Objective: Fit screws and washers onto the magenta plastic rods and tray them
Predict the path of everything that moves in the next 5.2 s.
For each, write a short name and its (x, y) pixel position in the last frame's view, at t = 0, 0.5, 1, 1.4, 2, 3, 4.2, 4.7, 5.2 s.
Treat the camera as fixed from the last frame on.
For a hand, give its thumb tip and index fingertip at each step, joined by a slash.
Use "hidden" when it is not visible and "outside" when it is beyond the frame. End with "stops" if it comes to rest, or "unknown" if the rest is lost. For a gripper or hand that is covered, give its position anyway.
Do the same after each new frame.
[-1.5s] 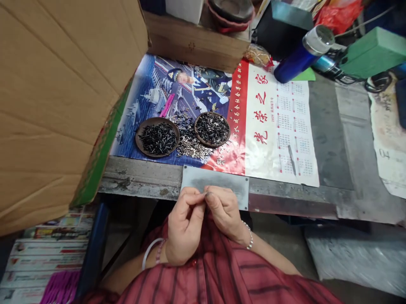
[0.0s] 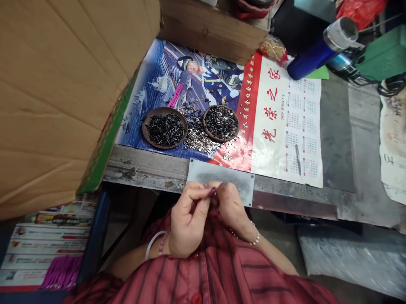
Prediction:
magenta plastic rod: (213, 192) (210, 190) (216, 186) (214, 186) hidden (188, 176) (219, 181) (217, 185) (215, 182)
left hand: (206, 196)/(211, 194) (205, 197)/(210, 193) (210, 192)/(215, 188) (208, 192)/(214, 190) (212, 195)/(216, 193) (184, 178)/(194, 178) (221, 186)/(218, 180) (214, 190)/(213, 186) (215, 191)/(213, 189)
right hand: (216, 186)/(214, 205) (208, 191)/(212, 204) (216, 191)/(213, 189) (212, 186)/(216, 193) (215, 184)/(216, 202) (254, 178)/(263, 172) (222, 182)/(222, 189) (217, 178)/(219, 192) (217, 180)/(218, 191)

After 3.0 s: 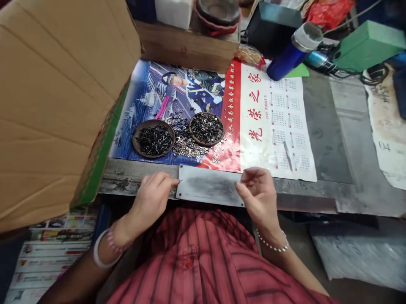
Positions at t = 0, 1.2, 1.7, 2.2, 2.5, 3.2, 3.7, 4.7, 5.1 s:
magenta plastic rod: (178, 182) (204, 184) (201, 188) (200, 185) (200, 188) (200, 190) (200, 194) (150, 223) (110, 243)
left hand: (174, 184)/(184, 183) (205, 189)/(204, 184) (199, 193)/(199, 189) (200, 193)/(200, 193) (198, 193)/(199, 193) (196, 196)/(202, 188) (194, 202)/(202, 200) (150, 228)/(153, 227) (98, 248)/(121, 235)
right hand: (238, 179)/(247, 172) (206, 185)/(207, 191) (199, 181)/(205, 195) (200, 183)/(205, 194) (198, 183)/(205, 199) (214, 179)/(208, 188) (204, 190)/(208, 199) (140, 230)/(148, 221) (118, 253)/(130, 247)

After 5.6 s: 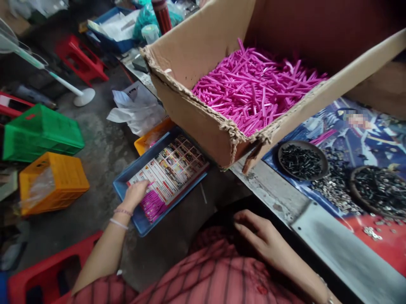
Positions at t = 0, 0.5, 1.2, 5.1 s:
magenta plastic rod: (322, 137) (322, 137) (332, 124) hidden
left hand: (151, 185)/(151, 185) (148, 194)/(146, 193) (361, 135)/(354, 136) unknown
right hand: (236, 222)/(233, 224) (244, 233)/(240, 237) (374, 282)/(363, 282) outside

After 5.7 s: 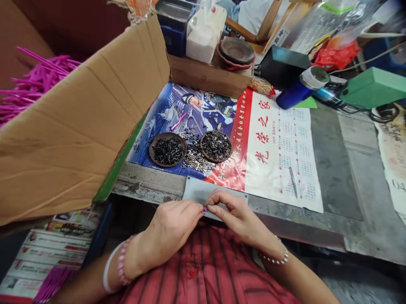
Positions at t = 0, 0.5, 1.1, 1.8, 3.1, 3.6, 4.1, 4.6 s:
magenta plastic rod: (204, 209) (201, 212) (199, 200) (196, 187) (198, 205) (196, 189) (209, 197) (213, 202)
left hand: (201, 213)/(203, 216) (200, 215)/(199, 222) (188, 202)/(203, 197) (187, 191)/(199, 187) (195, 205)/(200, 206) (195, 191)/(196, 192) (209, 200)/(211, 198) (211, 205)/(213, 203)
right hand: (209, 205)/(210, 213) (206, 214)/(200, 216) (223, 121)/(220, 121) (207, 113)/(212, 113) (238, 131)/(235, 132) (231, 155)/(232, 158) (211, 202)/(212, 207) (211, 203)/(218, 202)

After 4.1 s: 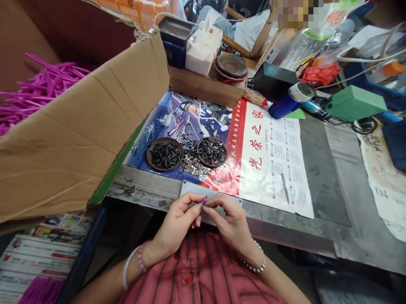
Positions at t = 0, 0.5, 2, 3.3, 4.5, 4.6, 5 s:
left hand: (204, 203)/(206, 202) (205, 208)/(208, 207) (201, 210)/(208, 210) (209, 205)/(208, 203) (200, 208)/(201, 206) (201, 208)/(201, 206) (202, 211)/(206, 207)
right hand: (206, 206)/(206, 211) (206, 206)/(212, 206) (227, 191)/(248, 181) (209, 206)/(209, 208) (205, 197)/(207, 198) (204, 200)/(207, 199) (219, 189)/(205, 192)

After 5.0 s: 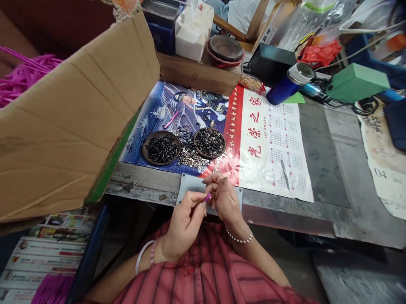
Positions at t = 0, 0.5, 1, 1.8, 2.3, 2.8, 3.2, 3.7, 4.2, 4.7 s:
magenta plastic rod: (208, 198) (201, 199) (191, 205) (116, 246) outside hidden hidden hidden hidden hidden
magenta plastic rod: (171, 121) (171, 121) (171, 121) (171, 121) (171, 121) (171, 121) (171, 121) (171, 121) (177, 115) (181, 109)
left hand: (201, 202)/(205, 198) (195, 207)/(200, 203) (187, 210)/(192, 208) (113, 245)/(125, 239) (14, 299)/(17, 299) unknown
right hand: (217, 180)/(204, 184) (206, 195)/(208, 204) (201, 196)/(197, 204) (119, 251)/(132, 243) (119, 256)/(128, 253) (132, 253)/(135, 255) (168, 226)/(166, 229) (234, 135)/(232, 139) (213, 126)/(213, 129) (210, 121)/(210, 122)

